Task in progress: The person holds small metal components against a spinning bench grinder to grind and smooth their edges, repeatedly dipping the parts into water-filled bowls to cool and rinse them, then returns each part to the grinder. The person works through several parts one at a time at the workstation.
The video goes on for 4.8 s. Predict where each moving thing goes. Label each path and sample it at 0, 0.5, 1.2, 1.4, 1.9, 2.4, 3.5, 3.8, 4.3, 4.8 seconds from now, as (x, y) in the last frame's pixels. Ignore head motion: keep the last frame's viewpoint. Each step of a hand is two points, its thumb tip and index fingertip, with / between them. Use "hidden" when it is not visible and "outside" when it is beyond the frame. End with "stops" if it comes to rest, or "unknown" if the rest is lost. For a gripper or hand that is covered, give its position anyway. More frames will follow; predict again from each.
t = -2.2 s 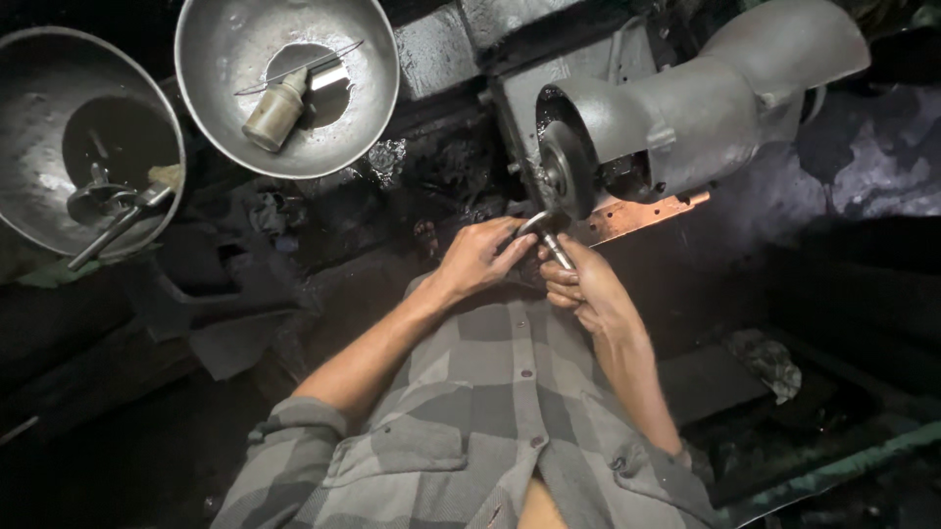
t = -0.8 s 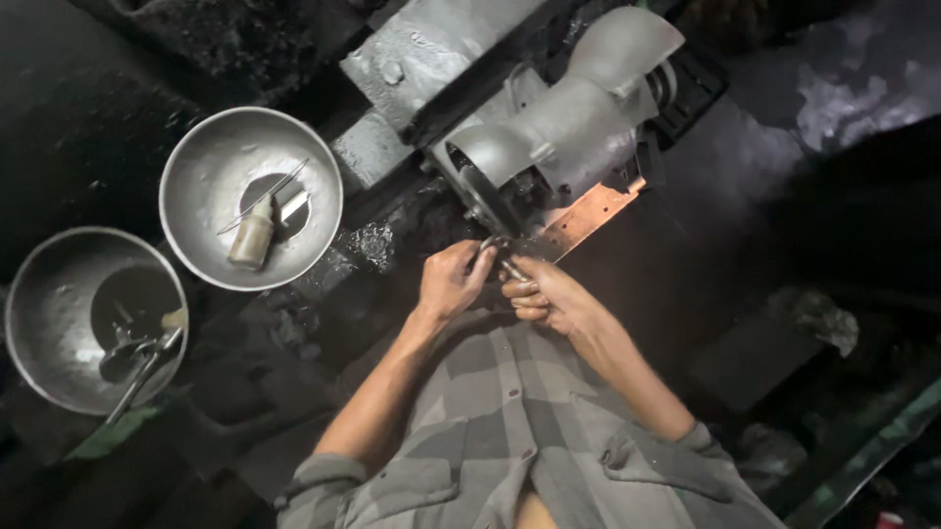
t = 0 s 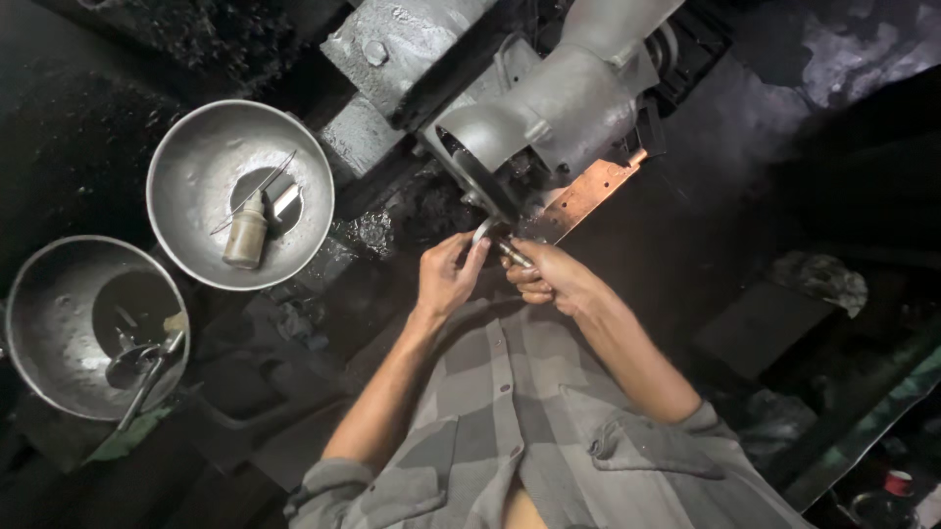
metal shaft with round disc: (496, 241) (510, 247) (519, 272) (525, 256) (520, 237) (521, 228) (543, 252) (531, 234) (514, 239) (545, 239)
left hand: (484, 243)/(482, 235) (493, 244)/(489, 240) (484, 279)/(503, 263) (498, 266)/(514, 244) (480, 221)/(518, 223) (484, 212)/(529, 218) (522, 259)/(530, 238) (506, 228)/(524, 224) (496, 234)/(515, 232) (515, 241)/(542, 233)
right hand: (514, 241)/(508, 265) (523, 252)/(520, 286) (540, 272)/(531, 260) (540, 252)/(532, 236) (532, 244)/(537, 211) (537, 237)/(537, 219) (551, 259)/(557, 236) (542, 232)/(543, 213) (526, 236)/(526, 228) (554, 239)/(554, 221)

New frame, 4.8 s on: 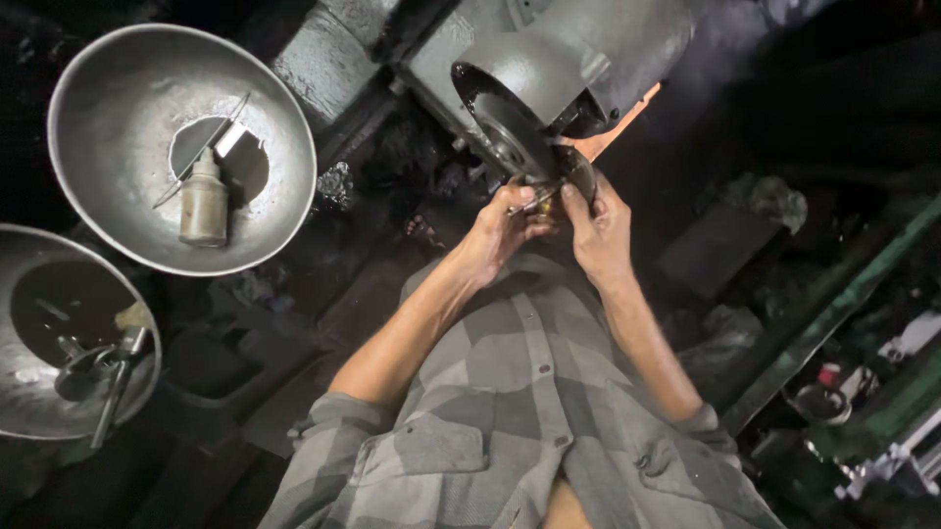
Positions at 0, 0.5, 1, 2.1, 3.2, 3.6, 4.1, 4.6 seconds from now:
metal shaft with round disc: (556, 188) (538, 189) (520, 188) (528, 196) (528, 188) (528, 182) (520, 193) (529, 200)
left hand: (528, 193)/(551, 181) (513, 187)/(539, 181) (514, 203)/(524, 197) (522, 214)/(528, 202) (510, 173)/(525, 167) (512, 174)/(530, 170) (506, 175)/(521, 174) (517, 211)/(526, 199)
right hand: (566, 187)/(563, 167) (551, 182)/(547, 162) (533, 189)/(524, 179) (542, 196)/(531, 190) (543, 187)/(541, 163) (545, 182)/(543, 160) (535, 189)/(534, 159) (545, 206)/(543, 180)

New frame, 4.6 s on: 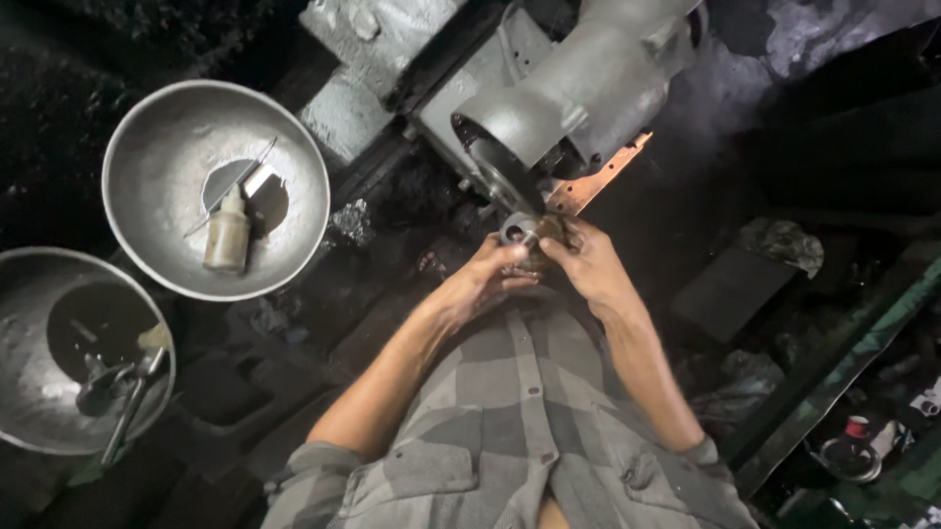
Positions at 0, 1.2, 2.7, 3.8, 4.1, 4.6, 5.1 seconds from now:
metal shaft with round disc: (529, 237) (516, 224) (521, 220) (516, 217) (541, 228) (528, 235) (527, 220)
left hand: (515, 247)/(527, 237) (496, 210)/(527, 216) (493, 199)/(527, 210) (500, 206)/(527, 211) (534, 226)/(534, 219) (517, 244)/(518, 231) (502, 210)/(534, 207)
right hand: (544, 243)/(543, 219) (529, 229)/(532, 195) (531, 231)/(532, 203) (531, 225)/(529, 195) (555, 248)/(555, 209) (537, 248)/(532, 218) (544, 224)/(539, 189)

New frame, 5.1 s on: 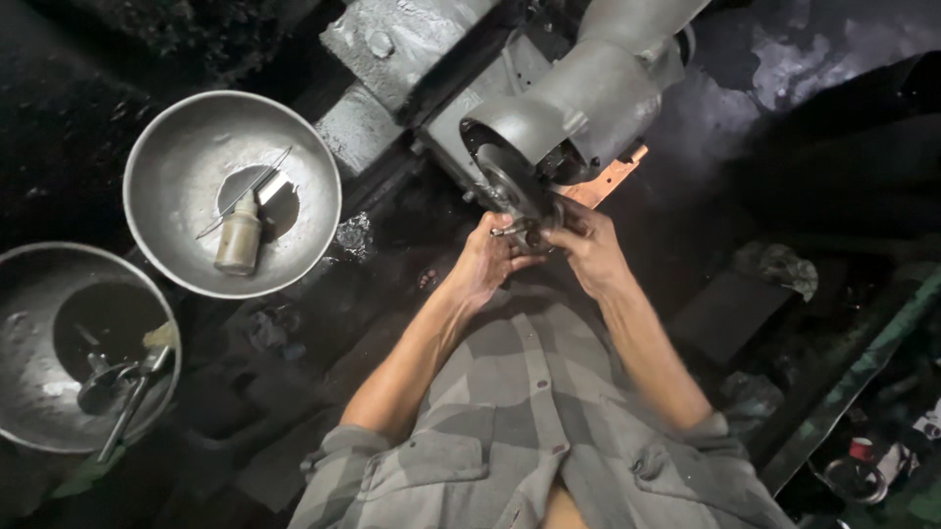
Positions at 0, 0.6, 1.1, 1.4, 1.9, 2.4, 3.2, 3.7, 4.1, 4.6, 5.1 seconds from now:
metal shaft with round disc: (529, 229) (528, 232) (527, 236) (514, 242) (554, 231) (523, 231) (539, 230) (540, 229) (532, 229) (539, 236) (544, 234)
left hand: (505, 218)/(536, 217) (512, 219)/(528, 219) (515, 222)/(524, 217) (511, 252)/(506, 235) (537, 241)/(546, 220) (510, 228)/(525, 224) (516, 215)/(542, 224) (524, 220)/(543, 221) (517, 226)/(531, 224) (516, 220)/(542, 218) (530, 235)/(547, 213)
right hand: (546, 233)/(541, 201) (546, 237)/(540, 197) (547, 240)/(540, 200) (530, 250)/(522, 223) (561, 241)/(558, 218) (536, 229)/(530, 216) (549, 237)/(546, 217) (552, 234)/(546, 215) (541, 235)/(537, 213) (552, 243)/(552, 206) (559, 252)/(556, 217)

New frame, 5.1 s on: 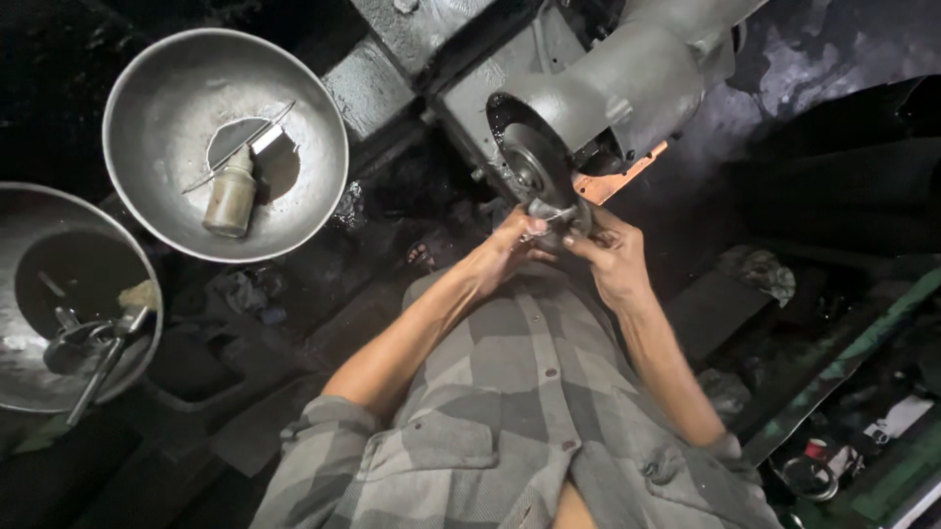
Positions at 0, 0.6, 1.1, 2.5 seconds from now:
metal shaft with round disc: (554, 222) (537, 226) (548, 218) (528, 213)
left hand: (541, 222)/(558, 200) (523, 228)/(539, 222) (525, 213)/(560, 206) (482, 203)/(531, 196)
right hand: (568, 242)/(567, 205) (554, 232)/(551, 198) (564, 223)/(566, 183) (540, 222)/(556, 193)

